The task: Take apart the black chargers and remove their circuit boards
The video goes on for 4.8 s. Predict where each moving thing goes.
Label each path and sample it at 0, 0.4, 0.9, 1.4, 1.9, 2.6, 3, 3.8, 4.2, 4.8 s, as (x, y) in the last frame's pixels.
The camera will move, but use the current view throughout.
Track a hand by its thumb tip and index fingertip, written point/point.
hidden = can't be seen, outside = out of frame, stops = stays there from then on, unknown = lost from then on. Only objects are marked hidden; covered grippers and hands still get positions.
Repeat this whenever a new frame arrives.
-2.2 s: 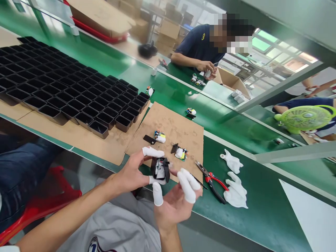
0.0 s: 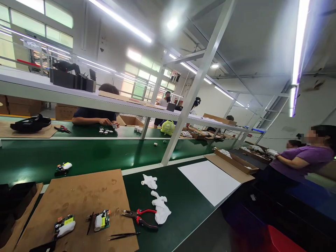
black tweezers: (125, 235) (125, 235) (125, 235) (125, 235) (125, 235) (125, 235) (122, 233) outside outside outside

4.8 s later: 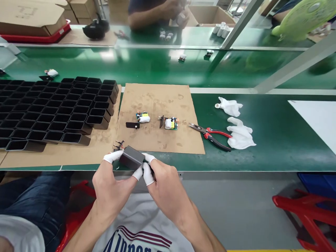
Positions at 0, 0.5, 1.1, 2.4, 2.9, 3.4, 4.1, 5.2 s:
black charger with plug cap: (132, 159) (132, 161) (140, 155) (140, 154) (139, 155) (144, 151) (148, 151) (148, 140)
black tweezers: (151, 170) (151, 173) (169, 176) (163, 167) (162, 169) (169, 166) hidden (196, 146)
left hand: (135, 163)/(121, 153) (132, 166)/(121, 154) (147, 166)/(135, 149) (145, 159)/(134, 149) (144, 159)/(131, 148) (150, 159)/(137, 145) (154, 158)/(145, 142) (151, 151)/(142, 135)
right hand: (147, 165)/(142, 171) (147, 168)/(140, 168) (163, 169)/(151, 168) (158, 163)/(149, 154) (158, 164)/(147, 155) (167, 165)/(157, 154) (184, 144)/(182, 136) (157, 138)/(156, 143)

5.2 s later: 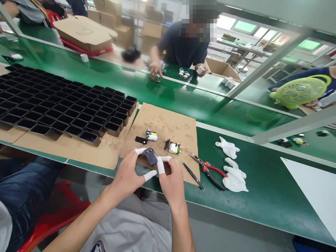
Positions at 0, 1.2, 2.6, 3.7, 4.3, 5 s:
black charger with plug cap: (151, 157) (143, 155) (144, 156) (154, 157) (188, 170) (175, 164)
left hand: (151, 168)/(147, 151) (146, 167)/(150, 158) (143, 170)/(151, 159) (145, 160)/(143, 152) (145, 162)/(142, 154) (144, 164)/(140, 155)
right hand: (160, 158)/(157, 162) (155, 161)/(150, 157) (157, 165)/(152, 159) (163, 168)/(161, 160) (188, 169)/(184, 164) (166, 171)/(166, 163)

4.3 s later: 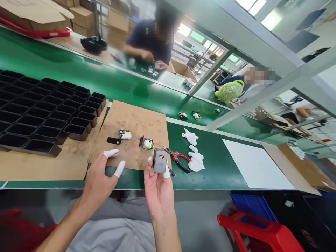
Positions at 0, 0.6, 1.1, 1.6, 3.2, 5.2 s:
black charger with plug cap: (160, 162) (146, 159) (155, 103) (55, 56) stops
green circuit board with white padding and black plug cap: (182, 115) (182, 115) (182, 115) hidden (201, 117) hidden
left hand: (120, 161)/(117, 153) (120, 163)/(115, 155) (121, 167)/(119, 156) (125, 164)/(122, 155) (152, 108)/(152, 104) (115, 125)/(103, 105)
right hand: (161, 160)/(158, 155) (143, 165)/(142, 158) (151, 104)/(154, 99) (139, 100)/(141, 96) (169, 123)/(170, 123) unknown

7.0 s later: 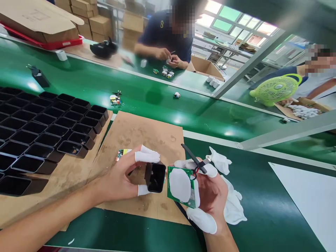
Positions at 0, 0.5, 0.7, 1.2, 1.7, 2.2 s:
open black charger shell: (155, 177) (138, 163) (141, 162) (151, 177) (149, 178) (148, 176)
green circuit board with white padding and black plug cap: (182, 185) (179, 184) (178, 185) (165, 190) (160, 185) (158, 182)
left hand: (157, 192)/(161, 164) (152, 166)/(139, 157) (147, 169)/(143, 152) (149, 193)/(157, 163) (149, 196)/(154, 166) (152, 197)/(156, 164)
right hand: (174, 220)/(191, 168) (176, 211)/(193, 167) (177, 211)/(192, 165) (157, 218)/(178, 177) (148, 215)/(175, 175) (150, 201)/(171, 173)

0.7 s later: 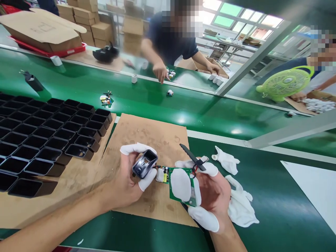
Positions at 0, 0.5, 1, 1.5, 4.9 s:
open black charger shell: (145, 164) (155, 179) (153, 179) (153, 178) hidden
green circuit board with white padding and black plug cap: (183, 185) (169, 191) (165, 186) (163, 183) (165, 186)
left hand: (152, 171)/(146, 154) (155, 195)/(161, 164) (154, 198)/(158, 167) (157, 199)/(160, 166) unknown
right hand: (183, 212)/(196, 166) (163, 220)/(183, 177) (154, 216)/(179, 175) (156, 203)/(175, 174) (160, 204)/(172, 176)

